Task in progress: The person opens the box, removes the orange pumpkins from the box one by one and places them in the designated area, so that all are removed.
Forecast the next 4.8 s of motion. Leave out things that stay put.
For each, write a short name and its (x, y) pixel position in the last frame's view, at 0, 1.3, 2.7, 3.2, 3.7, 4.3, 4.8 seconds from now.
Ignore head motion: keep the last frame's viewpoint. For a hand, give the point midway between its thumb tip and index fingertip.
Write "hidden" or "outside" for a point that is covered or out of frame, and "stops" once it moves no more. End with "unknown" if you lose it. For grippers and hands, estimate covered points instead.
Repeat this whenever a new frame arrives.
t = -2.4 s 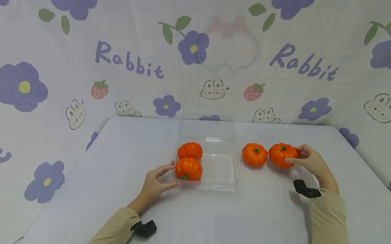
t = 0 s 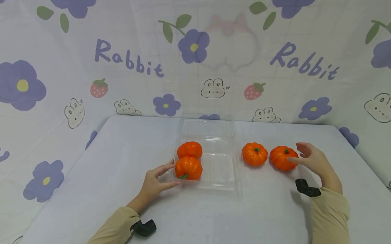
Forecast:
right hand: (286, 147) (230, 139) (196, 156) (193, 167) (194, 166) (195, 165) (196, 163)

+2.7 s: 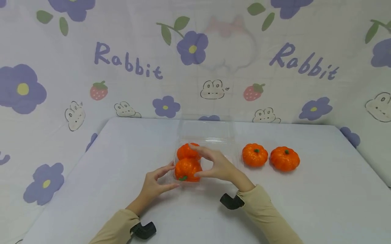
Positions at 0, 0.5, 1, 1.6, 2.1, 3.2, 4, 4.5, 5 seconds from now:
orange pumpkin with long stem: (188, 170) (188, 170) (188, 170) (188, 170) (189, 169) (192, 165) (194, 164) (195, 161) (201, 158)
right hand: (196, 157) (192, 169) (194, 167) (194, 166) (196, 165) (200, 162) (202, 157) (204, 155) (208, 152)

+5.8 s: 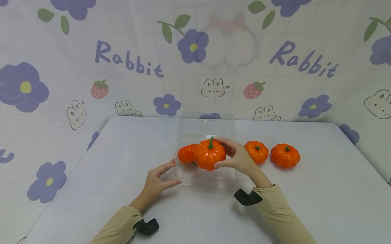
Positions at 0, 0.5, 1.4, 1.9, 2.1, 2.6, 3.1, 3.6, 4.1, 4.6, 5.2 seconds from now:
orange pumpkin with long stem: (210, 155) (217, 159) (244, 163) (251, 164) (253, 164) (259, 165) (263, 168) (262, 174) stops
right hand: (215, 148) (223, 152) (246, 157) (254, 158) (255, 159) (261, 161) (265, 163) (264, 168) stops

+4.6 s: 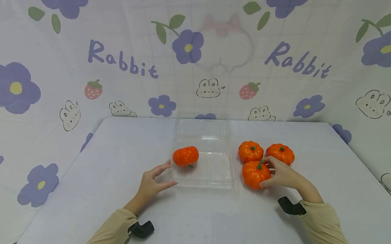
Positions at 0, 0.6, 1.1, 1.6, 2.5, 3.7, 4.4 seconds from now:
right hand: (258, 167) (258, 167) (261, 166) (262, 155) (229, 146) (192, 148) (189, 155)

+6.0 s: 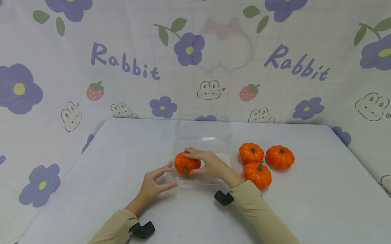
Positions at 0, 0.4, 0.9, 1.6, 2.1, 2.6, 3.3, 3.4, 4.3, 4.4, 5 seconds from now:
orange pumpkin with green stem: (188, 164) (188, 163) (190, 164) (196, 168) (198, 170) (204, 167) (210, 165) (212, 165) (235, 165) (237, 165) (260, 165)
right hand: (191, 160) (193, 160) (196, 160) (201, 162) (203, 163) (209, 160) (216, 159) (218, 159) (240, 161) (243, 162) (265, 161)

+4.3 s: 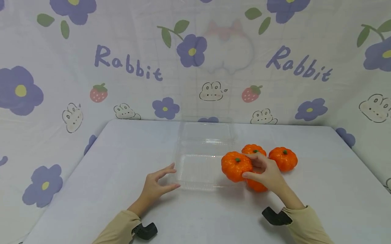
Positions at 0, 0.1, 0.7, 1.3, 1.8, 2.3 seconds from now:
orange pumpkin with green stem: (237, 166) (240, 167) (262, 166) (283, 167) (291, 174) (292, 178)
right hand: (243, 162) (246, 163) (267, 162) (283, 160) (290, 166) (292, 170)

